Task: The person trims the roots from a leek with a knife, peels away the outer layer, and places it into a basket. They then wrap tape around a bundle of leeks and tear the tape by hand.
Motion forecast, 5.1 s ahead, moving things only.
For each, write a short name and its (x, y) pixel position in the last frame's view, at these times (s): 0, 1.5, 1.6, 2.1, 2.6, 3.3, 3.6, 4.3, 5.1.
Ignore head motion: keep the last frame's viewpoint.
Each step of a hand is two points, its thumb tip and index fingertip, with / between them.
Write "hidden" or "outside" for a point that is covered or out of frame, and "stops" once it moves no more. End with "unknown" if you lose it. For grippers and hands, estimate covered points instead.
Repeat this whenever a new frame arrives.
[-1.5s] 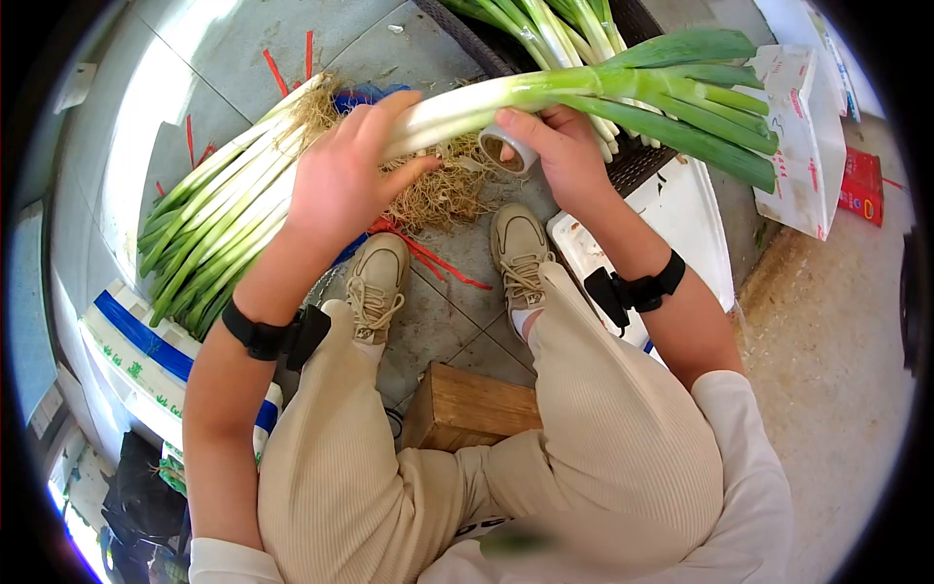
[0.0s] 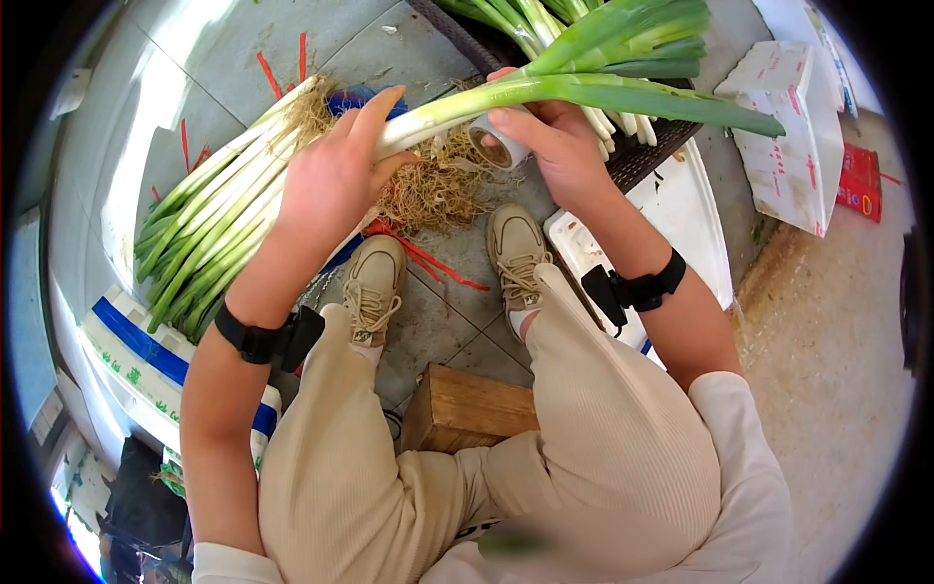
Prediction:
pair of trimmed leeks: (493, 99) (444, 129) (451, 133) (474, 102) (447, 103) (444, 126) (457, 128) (439, 100) (340, 58)
roll of clear tape: (498, 142) hidden hidden (493, 146) (484, 148) hidden hidden (471, 155) (474, 136)
left hand: (413, 151)/(405, 94) (436, 168)/(440, 125) (440, 176)/(448, 140) (472, 142)/(455, 87) (485, 140)/(430, 108) (484, 166)/(457, 146) (487, 173)/(469, 144) (483, 115)/(441, 106) (392, 52)/(353, 64)
right hand: (492, 117)/(482, 83) (463, 148)/(448, 76) (468, 148)/(451, 72) (475, 119)/(467, 79) (462, 122)/(451, 102) (464, 142)/(450, 79) (475, 150)/(453, 102) (477, 118)/(453, 78) (472, 115)/(464, 55)

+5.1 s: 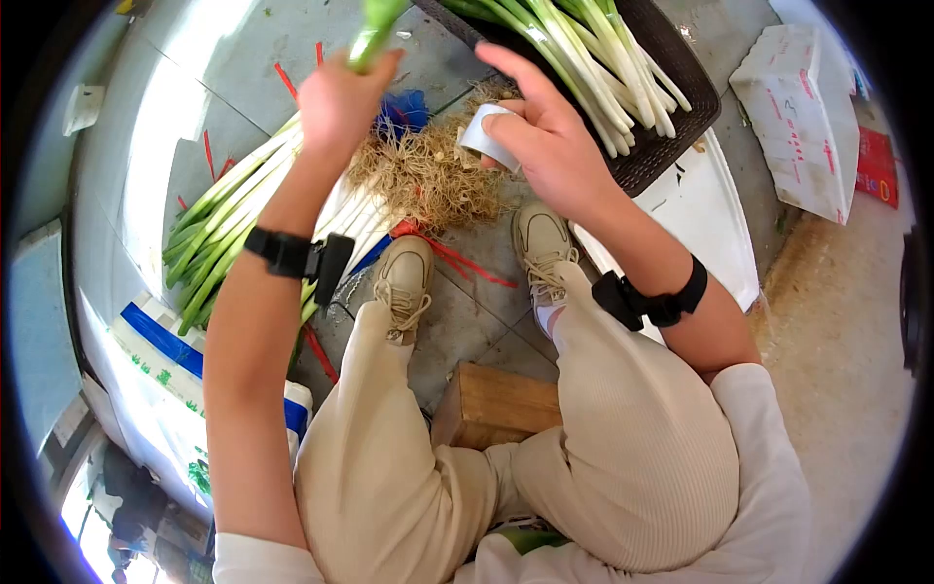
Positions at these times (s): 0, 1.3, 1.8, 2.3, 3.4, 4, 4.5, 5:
pair of trimmed leeks: (358, 66) (352, 153) (349, 158) (362, 149) (364, 148) (362, 153) (370, 167) (355, 172)
roll of clear tape: (492, 136) (488, 174) (485, 174) (491, 169) (493, 165) (500, 176) (500, 176) (502, 166)
left hand: (407, 58)/(371, 71) (385, 178)/(356, 136) (350, 174)/(344, 163) (354, 169)/(346, 162) (396, 145)/(364, 98) (361, 150)/(398, 103) (335, 182)/(353, 145) (326, 177)/(335, 132)
right hand: (489, 116)/(477, 58) (480, 120)/(457, 108) (477, 122)/(451, 111) (483, 113)/(459, 105) (481, 117)/(454, 108) (494, 116)/(459, 105) (486, 126)/(458, 110) (492, 112)/(464, 105)

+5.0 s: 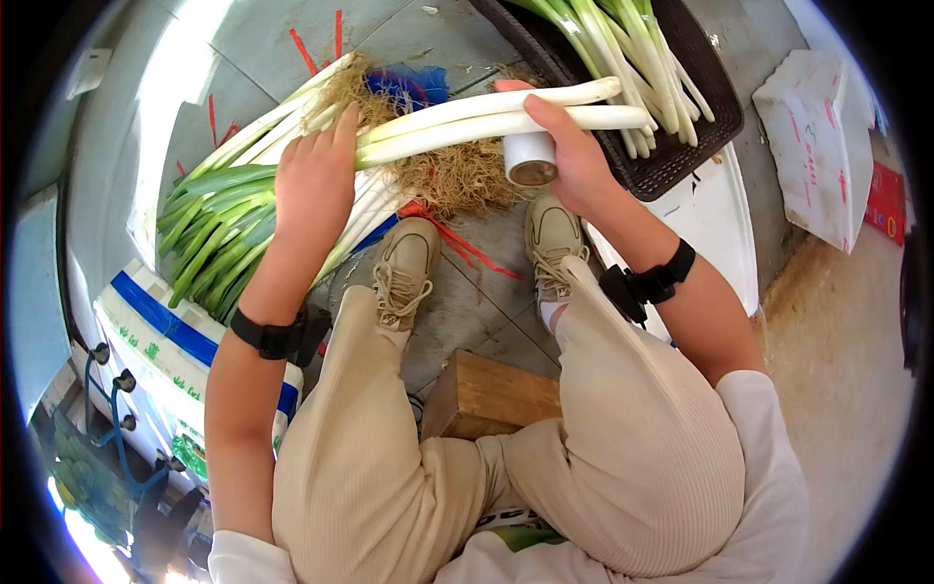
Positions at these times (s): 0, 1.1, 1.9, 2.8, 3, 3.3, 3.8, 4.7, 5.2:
pair of trimmed leeks: (372, 146) (324, 159) (356, 187) (332, 179) stops
roll of clear tape: (531, 156) (496, 202) (477, 205) (468, 192) (464, 191) (464, 171) (483, 152) (488, 149) (480, 158)
left hand: (337, 149)/(353, 102) (319, 185)/(293, 158) (360, 202)/(346, 151) (337, 185)/(335, 137) (395, 180)/(393, 140) (463, 182)/(470, 148) (475, 155)/(478, 141) (469, 150)/(463, 139) (473, 157)/(471, 148)
right hand: (528, 99)/(496, 87) (488, 174)/(465, 163) (477, 197)/(468, 189) (483, 211)/(465, 154) (477, 209)/(462, 145) (474, 194)/(467, 121) (488, 176)/(494, 110) (494, 171)/(505, 105) (485, 183)/(488, 115)

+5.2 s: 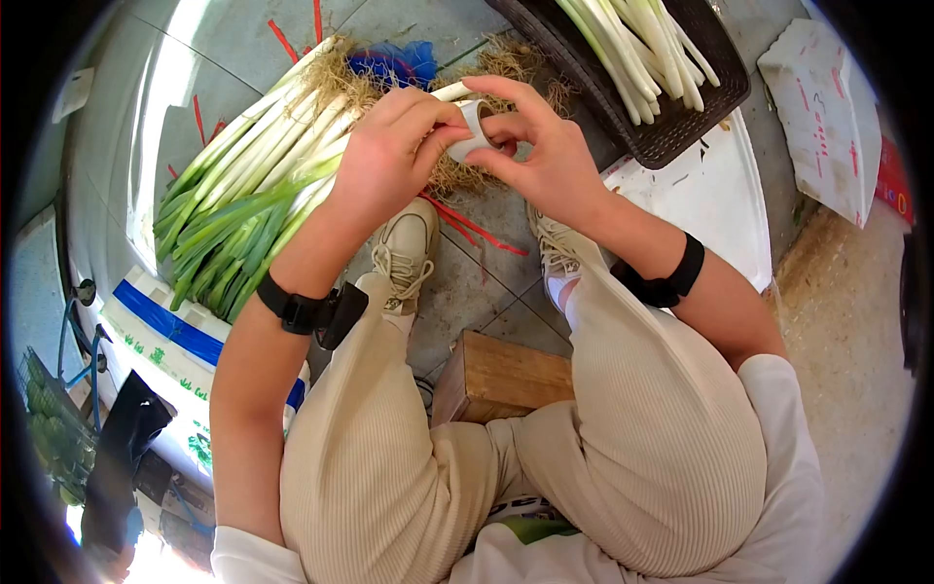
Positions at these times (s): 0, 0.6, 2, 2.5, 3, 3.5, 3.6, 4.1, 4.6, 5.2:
pair of trimmed leeks: (324, 161) (324, 161) (324, 161) (324, 161) (328, 156) (333, 159) (329, 157) (328, 160) (317, 149) (361, 142)
roll of clear tape: (467, 130) (471, 132) (488, 105) (502, 94) (534, 107) (536, 114) (541, 113) (554, 117) (554, 128) (484, 132)
left hand: (459, 129)/(456, 120) (461, 123)/(456, 111) (498, 149)/(504, 138) (512, 209)/(531, 193) (432, 123)/(420, 91) (399, 136)/(390, 107) (396, 131)/(391, 104) (379, 136)/(382, 85) (406, 119)/(368, 94) (456, 161)/(424, 84)
right hand: (474, 156)/(472, 84) (481, 145)/(482, 75) (488, 138)/(479, 46) (500, 121)/(502, 28) (532, 135)/(538, 43) (529, 139)/(536, 50) (535, 140)/(543, 53) (551, 145)/(560, 53) (553, 151)/(553, 62) (467, 123)/(460, 101)

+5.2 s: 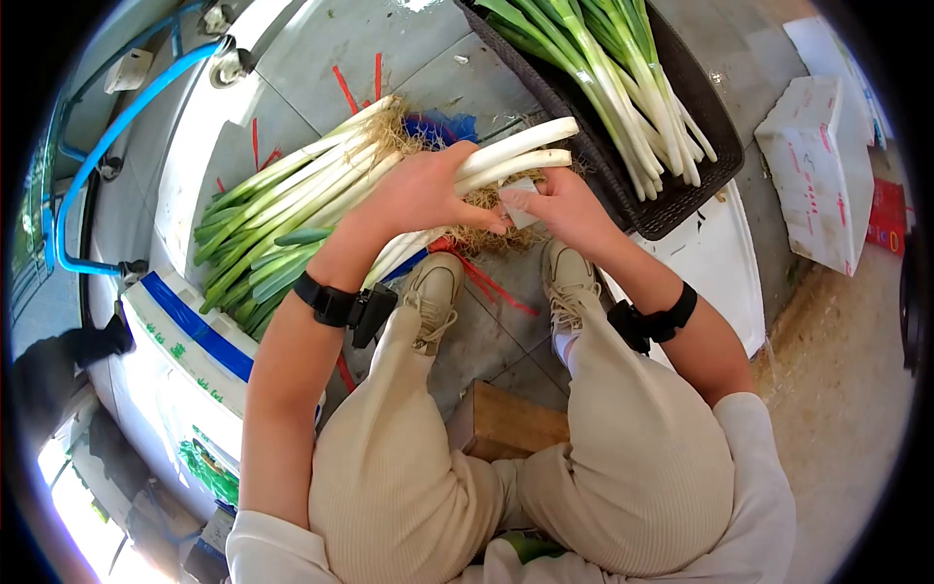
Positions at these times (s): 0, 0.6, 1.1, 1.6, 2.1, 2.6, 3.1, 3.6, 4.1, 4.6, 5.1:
pair of trimmed leeks: (409, 197) (412, 205) (416, 201) (424, 202) (441, 215) (442, 221) (438, 216) (415, 201) (425, 175) (439, 180) (439, 166)
roll of clear tape: (520, 201) (519, 211) (523, 209) (528, 208) (530, 205) (532, 202) (535, 198) (530, 204) (541, 176) (538, 145) (543, 163)
left hand: (497, 223)/(476, 157) (509, 192)/(494, 163) (513, 195)/(490, 175) (512, 181)/(492, 176) (523, 190)/(507, 210) (523, 197)/(507, 227) (514, 198)/(513, 171) (501, 199)/(520, 166) (491, 162)/(513, 133) (507, 171)/(524, 159) (509, 177)/(517, 127)
right hand: (508, 194)/(502, 174) (498, 176)/(495, 179) (503, 193)/(502, 184) (505, 197)/(505, 193) (516, 213)/(511, 144) (531, 229)/(516, 191) (536, 226)/(529, 198) (535, 191)/(526, 174) (537, 174)/(532, 127) (535, 182)/(523, 113) (543, 177)/(531, 145)

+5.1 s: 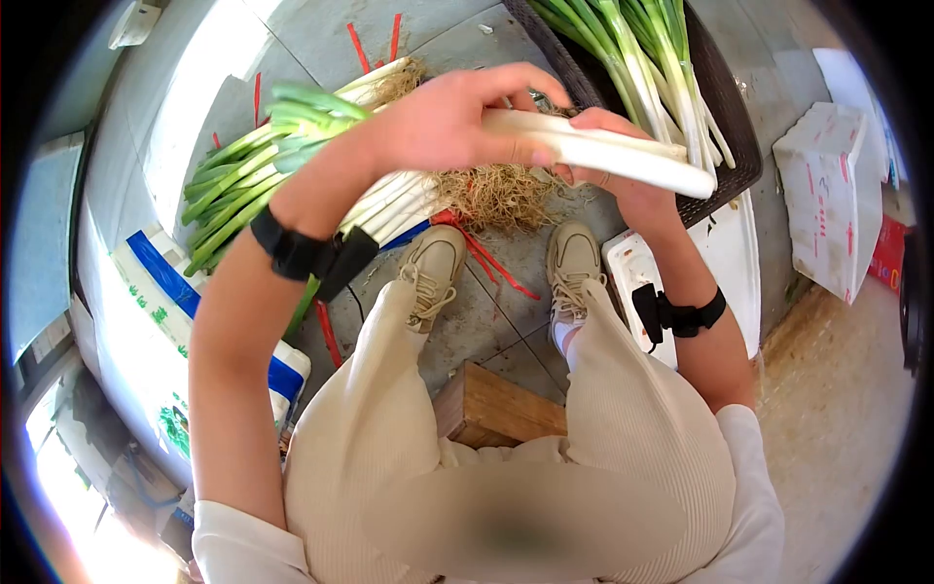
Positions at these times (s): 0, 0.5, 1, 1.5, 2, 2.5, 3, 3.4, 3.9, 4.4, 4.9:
pair of trimmed leeks: (474, 128) (479, 129) (474, 131) (467, 178) (476, 158) (463, 158) (476, 172) (479, 169) (466, 160) (462, 156) (470, 174)
roll of clear tape: (578, 143) (582, 165) (612, 152) (598, 138) (592, 177) (590, 166) (589, 153) (586, 184) (591, 179) (588, 169) (579, 143)
left hand: (541, 153)/(554, 101) (534, 143)/(584, 110) (563, 147)/(604, 113) (565, 159)/(572, 170) (545, 180)/(562, 116) (529, 164)/(557, 115) (542, 168)/(550, 156) (543, 165)/(537, 161) (486, 172)/(518, 126) (479, 165)/(508, 117) (480, 176)/(518, 144)
right hand: (576, 159)/(565, 123) (577, 149)/(576, 103) (599, 166)/(595, 121) (593, 169)/(600, 101) (593, 162)/(591, 120) (585, 170)/(582, 112) (580, 178)/(574, 127) (584, 168)/(575, 124) (584, 159)/(573, 127) (571, 168)/(564, 138) (561, 168)/(569, 101)

